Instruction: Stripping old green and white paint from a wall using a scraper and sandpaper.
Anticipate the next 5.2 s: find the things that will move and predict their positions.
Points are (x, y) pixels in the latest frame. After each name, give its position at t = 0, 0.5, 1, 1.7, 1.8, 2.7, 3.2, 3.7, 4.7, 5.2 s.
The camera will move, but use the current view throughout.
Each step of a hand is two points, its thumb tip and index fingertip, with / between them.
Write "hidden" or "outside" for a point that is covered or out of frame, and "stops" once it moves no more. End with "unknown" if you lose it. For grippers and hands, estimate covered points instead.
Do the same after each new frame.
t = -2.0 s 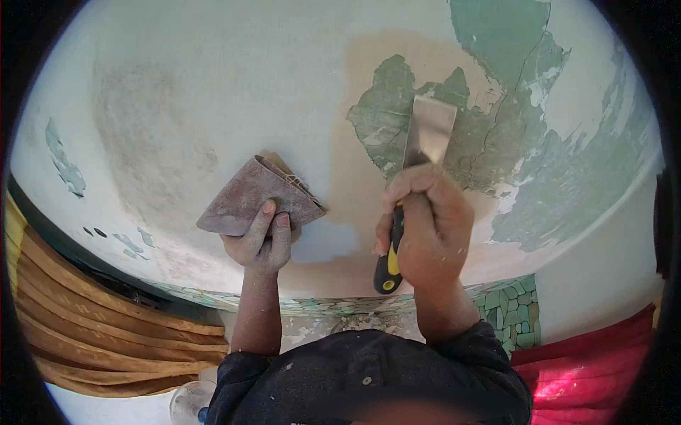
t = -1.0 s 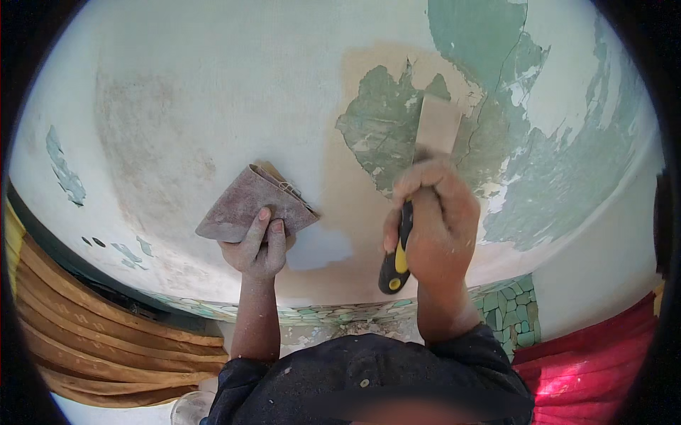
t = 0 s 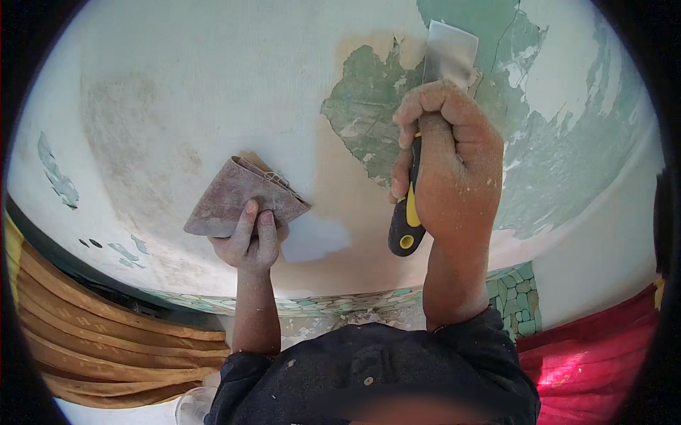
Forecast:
metal scraper with black and yellow handle: (428, 136) (433, 154) (442, 154) (430, 159) (436, 157) (464, 140) (452, 142) (422, 113) (402, 164) (397, 171)
right hand: (426, 128)/(406, 137) (438, 133)/(420, 104) (436, 143)/(413, 114) (426, 136)/(390, 127) (424, 130)/(387, 123) (460, 115)/(419, 114) (445, 115)/(417, 120) (413, 89)/(385, 96) (396, 137)/(371, 141) (392, 136)/(366, 142)

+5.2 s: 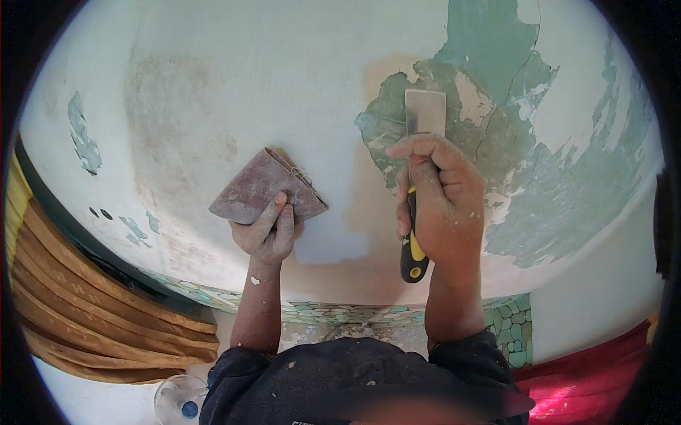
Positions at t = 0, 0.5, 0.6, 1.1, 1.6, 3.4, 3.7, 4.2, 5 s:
folded reddish-brown sandpaper: (267, 189) (272, 188) (271, 188) (271, 189) (268, 190) (390, 115) (381, 142) (392, 130) (398, 149)
metal scraper with black and yellow handle: (419, 184) (410, 166) (410, 163) (367, 174) (371, 154) (505, 212) (499, 213) (505, 222) (504, 223)
left hand: (286, 203)/(285, 194) (288, 203)/(288, 194) (289, 204)/(289, 195) (288, 205)/(286, 195) (289, 203)/(286, 194) (427, 156)/(401, 88) (428, 167)/(390, 114) (431, 165)/(399, 106) (418, 171)/(359, 122)
right hand: (418, 152)/(395, 153) (403, 137)/(381, 137) (404, 138)/(383, 138) (365, 140)/(350, 141) (372, 120)/(354, 120) (513, 212)/(525, 184) (507, 206)/(510, 177) (515, 214)/(513, 190) (514, 219)/(510, 183)

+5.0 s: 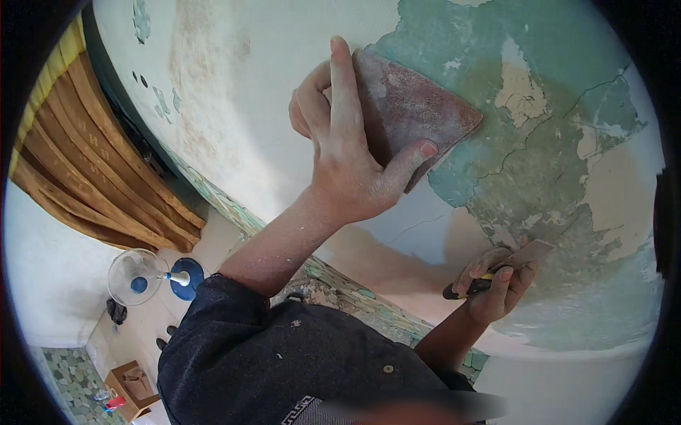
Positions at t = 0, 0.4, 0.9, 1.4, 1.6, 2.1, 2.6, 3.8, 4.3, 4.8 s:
folded reddish-brown sandpaper: (410, 112) (401, 130) (417, 74) (465, 51) (382, 123) (393, 131) (431, 84) (432, 192) (434, 61) hidden
left hand: (427, 151)/(371, 60) (418, 148)/(332, 85) (421, 94)/(408, 23) (459, 45)/outside (400, 127)/(380, 66) (408, 136)/(394, 81) (441, 113)/(441, 68) (435, 201)/(448, 173) (426, 68)/(427, 16) unknown
right hand: (511, 273)/(529, 233) (505, 278)/(516, 239) (502, 285)/(514, 247) (512, 276)/(524, 237) (509, 270)/(523, 234) (520, 260)/(550, 236) (506, 262)/(523, 232) (496, 263)/(516, 235) (494, 263)/(512, 237) (493, 263)/(509, 234)

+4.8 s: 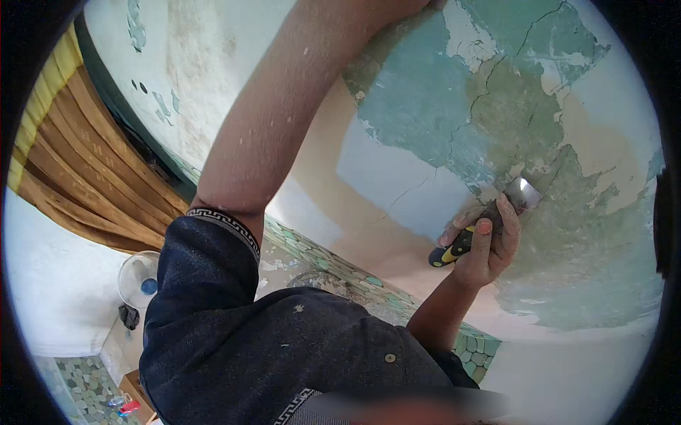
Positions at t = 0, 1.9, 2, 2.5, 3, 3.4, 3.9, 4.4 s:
folded reddish-brown sandpaper: hidden hidden (497, 18) (486, 51) (473, 82) outside (362, 107) (364, 111)
metal scraper with black and yellow handle: (485, 224) (482, 224) (486, 225) (478, 222) (502, 234) (516, 251) (526, 246) (526, 245)
right hand: (486, 225)/(499, 195) (479, 226)/(490, 198) (483, 225)/(495, 197) (487, 216)/(530, 195) (512, 233)/(526, 219) (529, 252)/(545, 241) (526, 236)/(558, 207) (533, 236)/(559, 198)

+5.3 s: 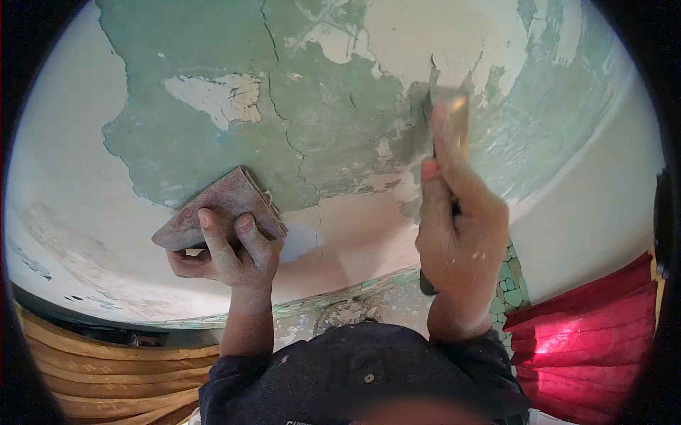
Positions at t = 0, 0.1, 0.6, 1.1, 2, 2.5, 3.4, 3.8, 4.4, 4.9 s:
metal scraper with black and yellow handle: (441, 188) (440, 196) (447, 159) (429, 178) (438, 159) (437, 174) (433, 197) (422, 189) (398, 186) (383, 145)
left hand: (245, 216)/(193, 208) (246, 213)/(195, 206) (244, 216)/(203, 207) (243, 213)/(205, 202) (244, 208)/(217, 195) (241, 209)/(214, 196) (242, 213)/(211, 202) (238, 211)/(209, 201) (242, 211)/(215, 201) (240, 213)/(216, 198)
right hand: (438, 163)/(440, 108) (432, 181)/(438, 118) (439, 137)/(435, 74) (414, 157)/(415, 92) (443, 149)/(476, 74) (419, 177)/(435, 118) (428, 193)/(418, 127) (418, 171)/(408, 114) (395, 166)/(380, 109) (376, 136)/(358, 70)

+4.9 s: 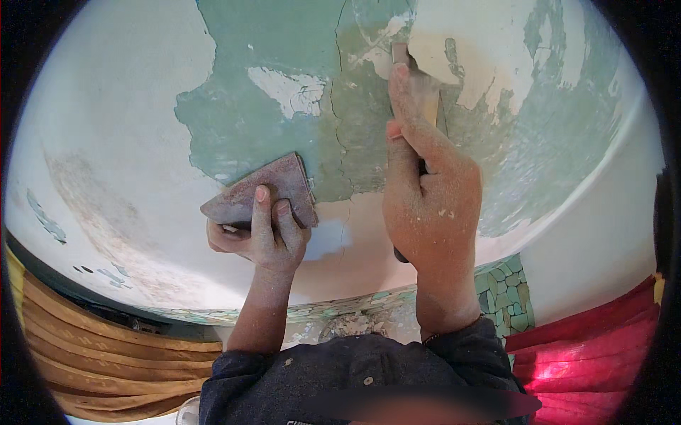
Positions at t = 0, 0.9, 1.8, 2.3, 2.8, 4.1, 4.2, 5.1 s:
metal scraper with black and yellow handle: (411, 152) (417, 154) (413, 190) (407, 168) (408, 175) (432, 156) (433, 164) (443, 171)
right hand: (406, 145)/(396, 89) (412, 134)/(406, 79) (413, 180)/(408, 133) (401, 144)/(394, 82) (402, 150)/(391, 89) (427, 145)/(419, 89) (429, 149)/(421, 92) (437, 151)/(432, 99)

